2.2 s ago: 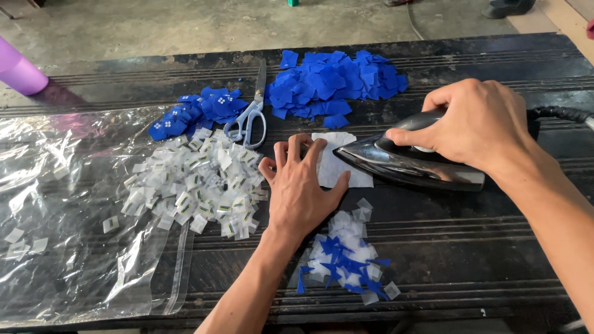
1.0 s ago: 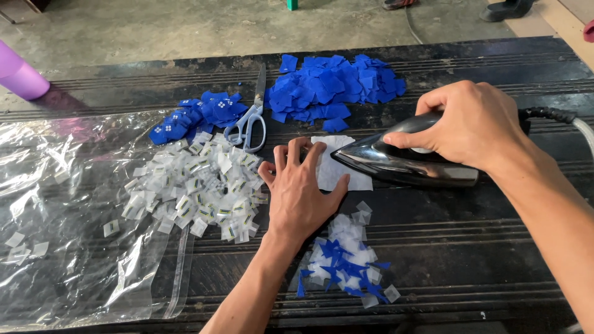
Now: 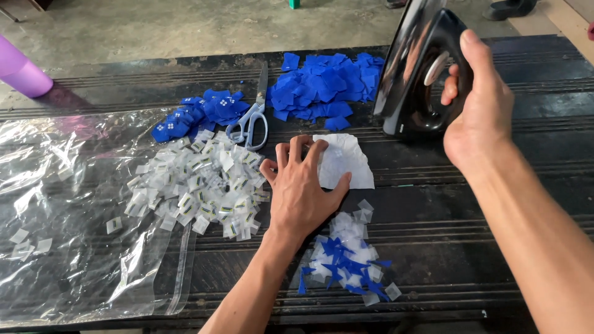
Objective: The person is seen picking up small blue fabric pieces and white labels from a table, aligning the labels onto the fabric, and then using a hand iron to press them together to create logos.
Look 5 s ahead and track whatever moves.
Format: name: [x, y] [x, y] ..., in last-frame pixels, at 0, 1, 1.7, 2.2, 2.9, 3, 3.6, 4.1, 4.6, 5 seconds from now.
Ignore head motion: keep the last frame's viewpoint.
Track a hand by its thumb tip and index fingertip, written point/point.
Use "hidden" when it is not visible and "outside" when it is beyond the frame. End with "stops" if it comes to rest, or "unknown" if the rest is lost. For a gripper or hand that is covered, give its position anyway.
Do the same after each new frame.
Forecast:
white pressing sheet: [343, 161] [341, 160] [344, 160] [344, 160] [343, 160] [342, 160] [342, 158] [344, 153] [332, 133] [329, 132]
left hand: [348, 177]/[326, 151] [340, 185]/[331, 154] [335, 188]/[336, 167] [337, 189]/[337, 165] [336, 182]/[337, 161] [334, 178]/[337, 159] [337, 189]/[336, 156] [349, 188]/[337, 151] [318, 153]/[324, 142] [314, 153]/[322, 142]
right hand: [465, 38]/[461, 62] [500, 82]/[487, 87] [392, 127]/[443, 112] [398, 122]/[460, 105] [392, 138]/[394, 140] [382, 144]/[381, 142] [360, 147]/[359, 142] [373, 142]/[360, 136] [360, 151]/[352, 148] [352, 156]/[340, 153]

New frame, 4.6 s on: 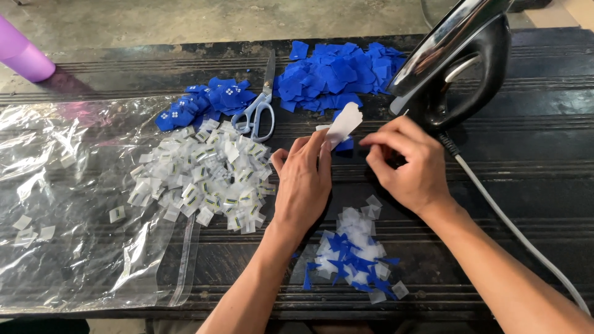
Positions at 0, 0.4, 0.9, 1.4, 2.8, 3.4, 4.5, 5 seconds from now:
white pressing sheet: [343, 126] [339, 125] [317, 118] [313, 120] [300, 135] [288, 128] stops
left hand: [327, 147]/[334, 135] [323, 146]/[332, 135] [305, 148]/[316, 123] [303, 143]/[308, 121] [294, 154]/[276, 134] [303, 146]/[287, 133] [346, 162]/[337, 142] [345, 156]/[346, 145]
right hand: [371, 145]/[363, 142] [362, 151]/[350, 147] [360, 152]/[353, 149] [359, 155]/[352, 149] [360, 153]/[352, 148] [359, 154]/[351, 149] [349, 153]/[351, 134] [349, 154]/[351, 138]

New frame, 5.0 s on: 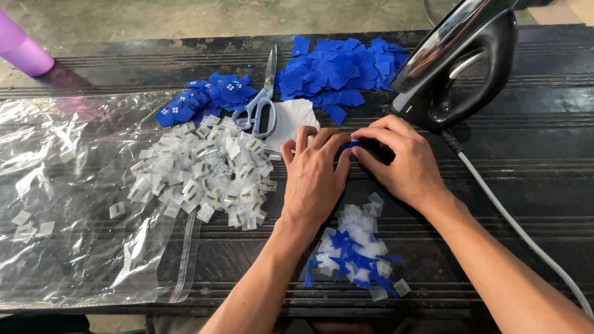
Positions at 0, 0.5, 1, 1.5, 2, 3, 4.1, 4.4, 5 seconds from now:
small blue fabric piece: [350, 145] [355, 141] [356, 141] [353, 143] [354, 145] [340, 138] [215, 92] stops
translucent label backing film: [352, 141] [355, 139] [356, 139] [355, 137] [357, 137] [370, 216] hidden hidden hidden
left hand: [348, 152]/[349, 142] [352, 145]/[355, 133] [351, 151]/[350, 119] [349, 149]/[346, 115] [346, 148]/[344, 114] [330, 140]/[322, 114] [211, 100]/[209, 94] [212, 93]/[213, 84] [314, 141]/[326, 122]
right hand: [352, 151]/[354, 135] [355, 145]/[358, 133] [362, 152]/[358, 132] [362, 148]/[359, 135] [363, 146]/[361, 139] [368, 222]/[365, 213] [361, 154]/[363, 156] [359, 155]/[362, 158] [343, 136]/[339, 119]

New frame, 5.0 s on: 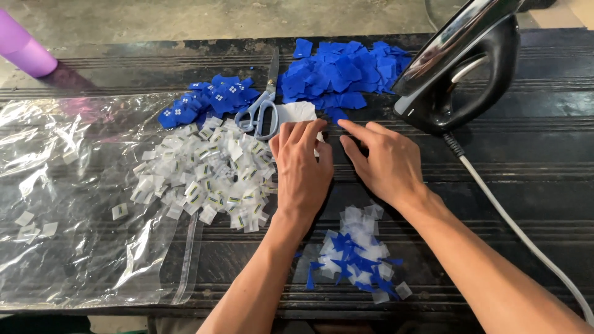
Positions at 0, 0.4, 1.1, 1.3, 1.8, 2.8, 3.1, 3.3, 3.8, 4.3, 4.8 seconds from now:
small blue fabric piece: [338, 116] [353, 142] [357, 153] [355, 153] [353, 152] [351, 153] [351, 154] [351, 153] [350, 153] [357, 153] [357, 153]
small translucent logo label: hidden hidden hidden hidden hidden hidden hidden [195, 145] [291, 129] [359, 136] [359, 138]
left hand: [316, 144]/[328, 125] [333, 157]/[349, 146] [330, 152]/[349, 155] [328, 153]/[344, 159] [330, 153]/[344, 157] [222, 160]/[203, 146] [216, 156]/[203, 140] [201, 150]/[192, 132] [294, 130]/[259, 98] [354, 140]/[346, 109] [352, 137]/[345, 112]
right hand: [345, 139]/[341, 122] [359, 150]/[363, 141] [365, 147]/[357, 139] [362, 145]/[357, 138] [357, 151]/[357, 144] [356, 145]/[354, 145] [357, 145]/[355, 145] [357, 145]/[355, 145] [356, 140]/[353, 143] [363, 140]/[363, 130] [363, 146]/[363, 136]

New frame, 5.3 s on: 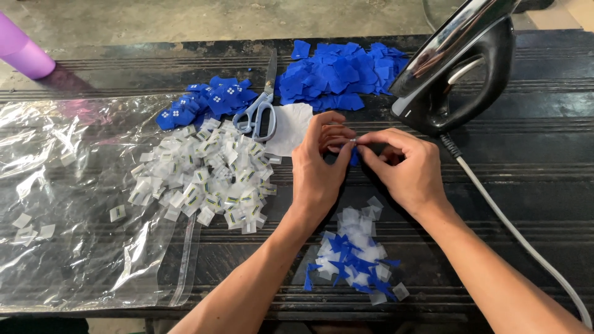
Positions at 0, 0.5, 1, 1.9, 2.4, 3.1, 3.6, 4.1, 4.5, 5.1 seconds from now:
small translucent logo label: [355, 141] [355, 141] [363, 137] [355, 143] [347, 148] stops
left hand: [349, 144]/[343, 118] [351, 144]/[347, 116] [360, 142]/[365, 134] [346, 150]/[350, 144] [346, 160]/[339, 155] [345, 160]/[339, 148] [346, 163]/[340, 153] stops
right hand: [362, 150]/[360, 142] [359, 147]/[358, 138] [370, 139]/[380, 127] [362, 149]/[359, 139] [352, 149]/[347, 144] [351, 154]/[346, 142] [353, 150]/[350, 141] [361, 145]/[358, 135] [355, 148]/[352, 139] [369, 135]/[363, 130]

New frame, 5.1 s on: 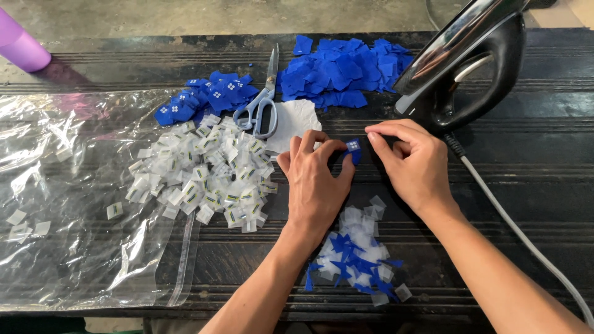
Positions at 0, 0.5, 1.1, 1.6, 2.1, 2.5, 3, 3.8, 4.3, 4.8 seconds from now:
black and chrome clothes iron: [460, 63] [460, 63] [460, 63] [460, 63] [460, 63] [460, 63] [460, 63] [472, 48] [463, 114] [460, 145]
white pressing sheet: [294, 122] [301, 122] [299, 127] [353, 127] [362, 152] [359, 156] [360, 158] [362, 156] [363, 156] [358, 158]
left hand: [348, 159]/[344, 152] [321, 162]/[308, 130] [319, 149]/[310, 142] [349, 155]/[361, 141] [348, 154]/[354, 136] [364, 162]/[345, 132] [361, 166]/[343, 146] [364, 163]/[346, 143] [367, 168]/[347, 142] [367, 170]/[347, 143]
right hand: [373, 133]/[368, 128] [370, 137]/[366, 133] [370, 139]/[368, 136] [389, 119]/[374, 124] [376, 133]/[377, 131] [384, 127]/[387, 111] [393, 125]/[386, 120] [496, 64]/[494, 87] [451, 60]/[477, 97] [410, 113]/[459, 121]

